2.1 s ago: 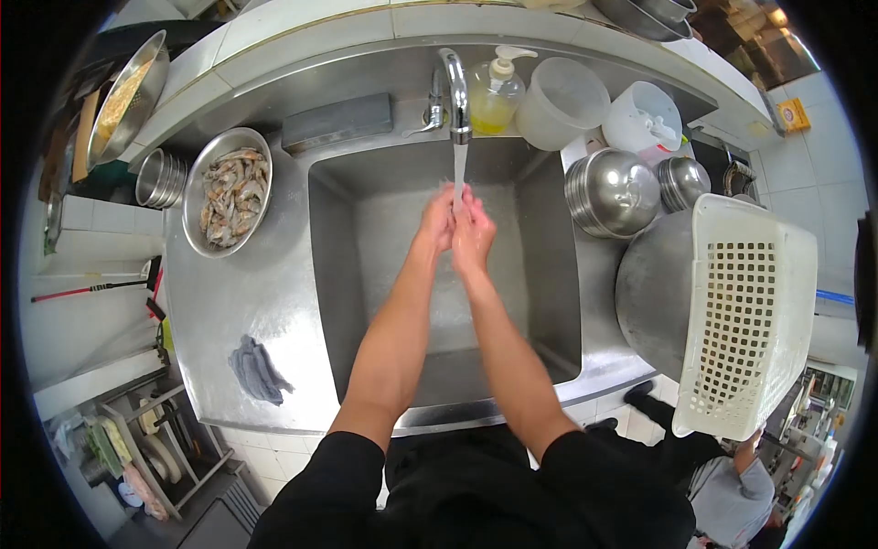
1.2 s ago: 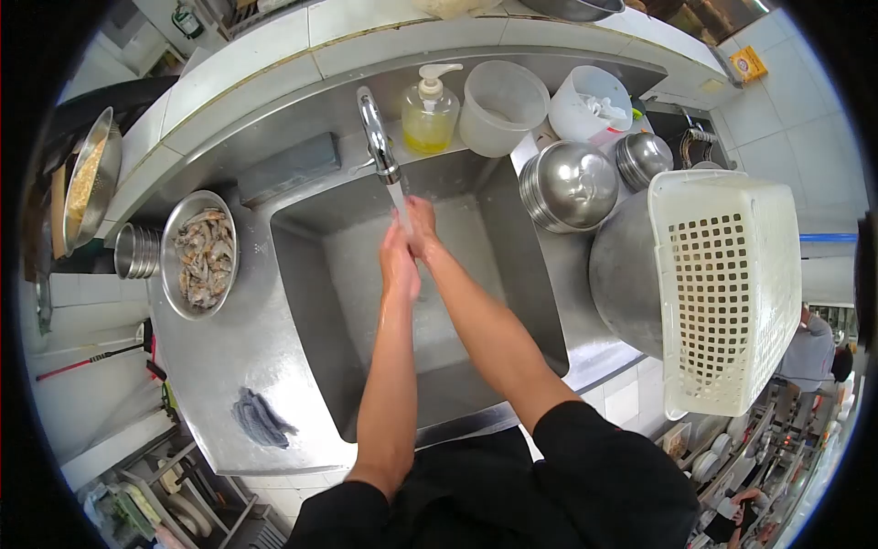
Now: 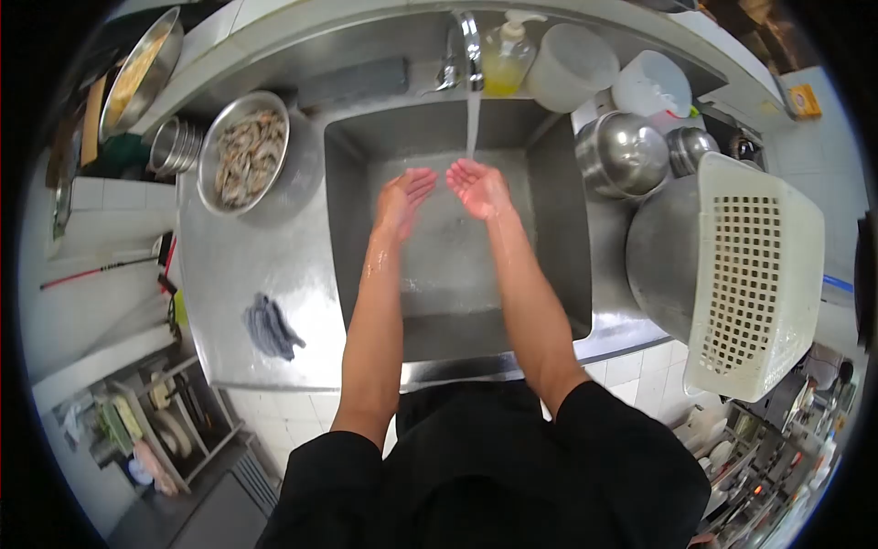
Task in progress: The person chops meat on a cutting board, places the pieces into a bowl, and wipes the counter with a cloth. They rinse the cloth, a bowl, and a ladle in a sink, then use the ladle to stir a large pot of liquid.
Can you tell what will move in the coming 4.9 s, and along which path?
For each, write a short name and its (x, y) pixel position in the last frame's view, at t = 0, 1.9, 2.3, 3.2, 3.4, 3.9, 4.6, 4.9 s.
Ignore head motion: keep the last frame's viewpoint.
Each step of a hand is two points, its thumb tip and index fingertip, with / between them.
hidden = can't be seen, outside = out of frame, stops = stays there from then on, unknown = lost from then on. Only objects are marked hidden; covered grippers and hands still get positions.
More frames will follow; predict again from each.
white plastic basket: (757, 277) (757, 277) (757, 277) (802, 327) (821, 328) (861, 276) (227, 340) (199, 323)
left hand: (412, 167)/(429, 170) (438, 258)/(436, 272) (433, 291)/(421, 300) (450, 352)/(450, 349) (455, 355)/(454, 351) (402, 380)/(406, 381) (286, 397)/(282, 393) (266, 343)/(247, 329)
right hand: (478, 158)/(462, 158) (447, 257)/(445, 258) (519, 330)/(538, 312) (757, 433)/(759, 431) (801, 410)/(805, 405) outside outside outside/(243, 502)

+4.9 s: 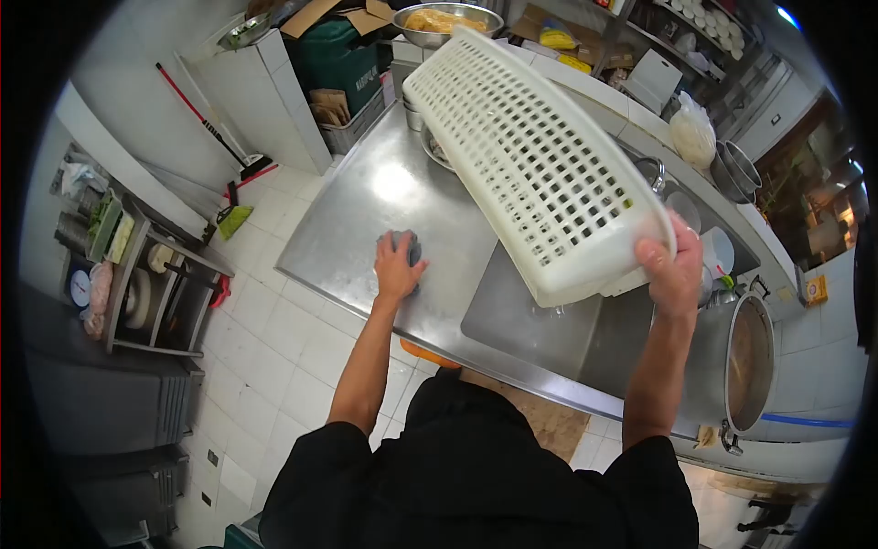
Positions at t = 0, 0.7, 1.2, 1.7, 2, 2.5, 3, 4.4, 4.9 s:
white plastic basket: (535, 167) (426, 244) (397, 213) (393, 204) (393, 204) (393, 204) (393, 204) (393, 204) hidden
gray-blue cloth: (402, 248) (305, 238) (305, 250) (306, 262) (306, 270) (298, 268) (298, 268) hidden hidden
left hand: (412, 260)/(407, 238) (315, 249)/(310, 236) (311, 250)/(298, 238) (315, 256)/(297, 247) (314, 269)/(283, 258) (406, 501)/(407, 504) (352, 531)/(361, 530) (241, 471)/(249, 470) (196, 502)/(208, 504)
right hand: (638, 244)/(628, 211) (499, 333)/(494, 329) (451, 297)/(447, 297) (465, 348)/(460, 323) (501, 438)/(496, 423) (513, 443)/(510, 448) (318, 438)/(332, 440) (232, 396)/(238, 396) (191, 431)/(195, 430)

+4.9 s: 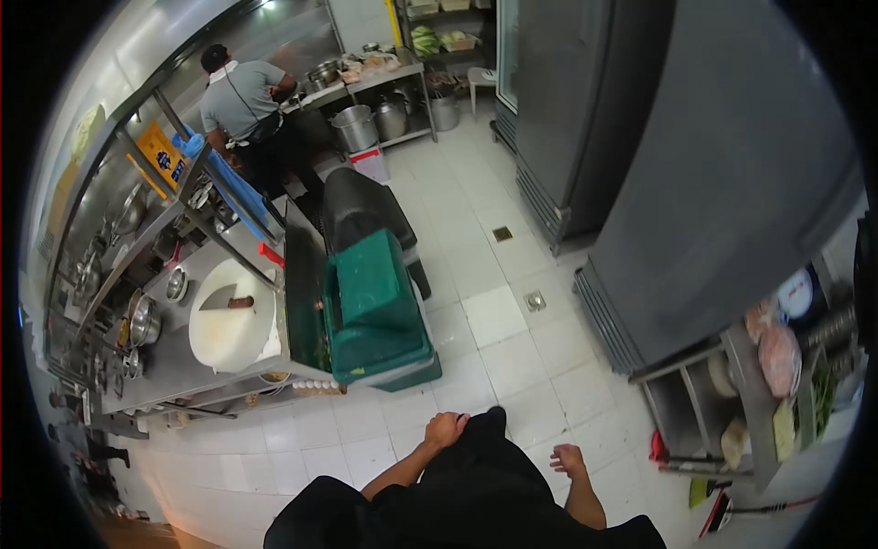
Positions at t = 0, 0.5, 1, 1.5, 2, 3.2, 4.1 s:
steel ladle with wooden handle: hidden hidden hidden (443, 90) (443, 90) (453, 80) (427, 180)
left hand: (467, 416)/(456, 424) (477, 347)/(473, 351) (448, 202)/(445, 209) (413, 160)/(413, 166) (407, 90)/(412, 94) (448, 104)/(450, 111) (505, 174)/(506, 179)
right hand: (554, 449)/(553, 448) (591, 369)/(590, 374) (486, 147)/(485, 150) (486, 131)/(488, 133) (468, 94)/(469, 94) (461, 85)/(463, 83) (430, 156)/(429, 154)

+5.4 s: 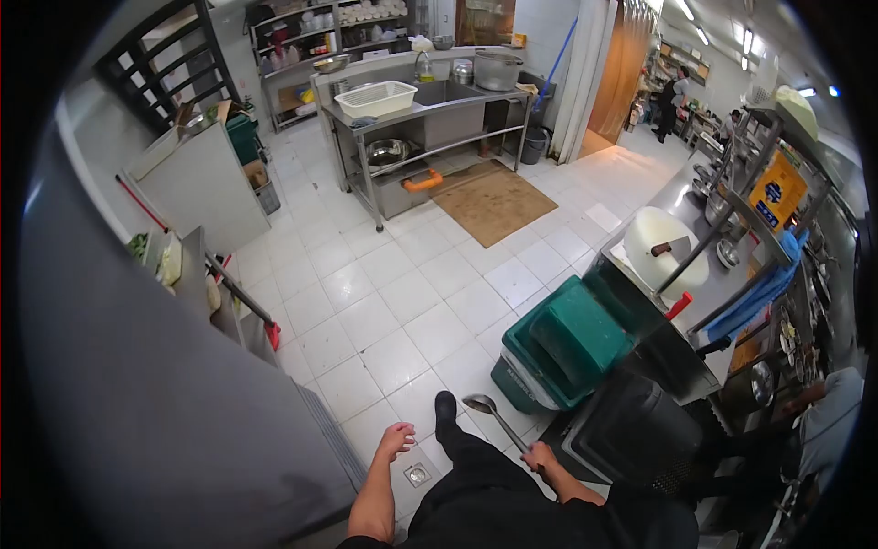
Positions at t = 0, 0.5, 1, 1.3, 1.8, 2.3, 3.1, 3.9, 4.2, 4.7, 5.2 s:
steel ladle with wooden handle: (505, 427) (434, 286) (454, 181) (486, 147) (483, 103) (467, 98) (454, 106) (454, 98) (445, 100) (422, 83) (459, 93)
left hand: (411, 428)/(412, 427) (368, 364)/(370, 367) (377, 256)/(378, 261) (405, 149)/(405, 153) (441, 81)/(438, 84) (426, 78)/(422, 72) (441, 100)/(441, 103) (438, 92)/(440, 89) (427, 98)/(426, 96) (422, 84)/(424, 86) (417, 83)/(416, 85)
right hand: (522, 455)/(526, 456) (450, 296)/(455, 300) (451, 178)/(456, 183) (475, 145)/(478, 146) (484, 98)/(485, 99) (470, 85)/(468, 87) (455, 85)/(453, 87) (458, 80)/(454, 84) (453, 84)/(450, 85) (424, 80)/(423, 81) (471, 83)/(471, 83)

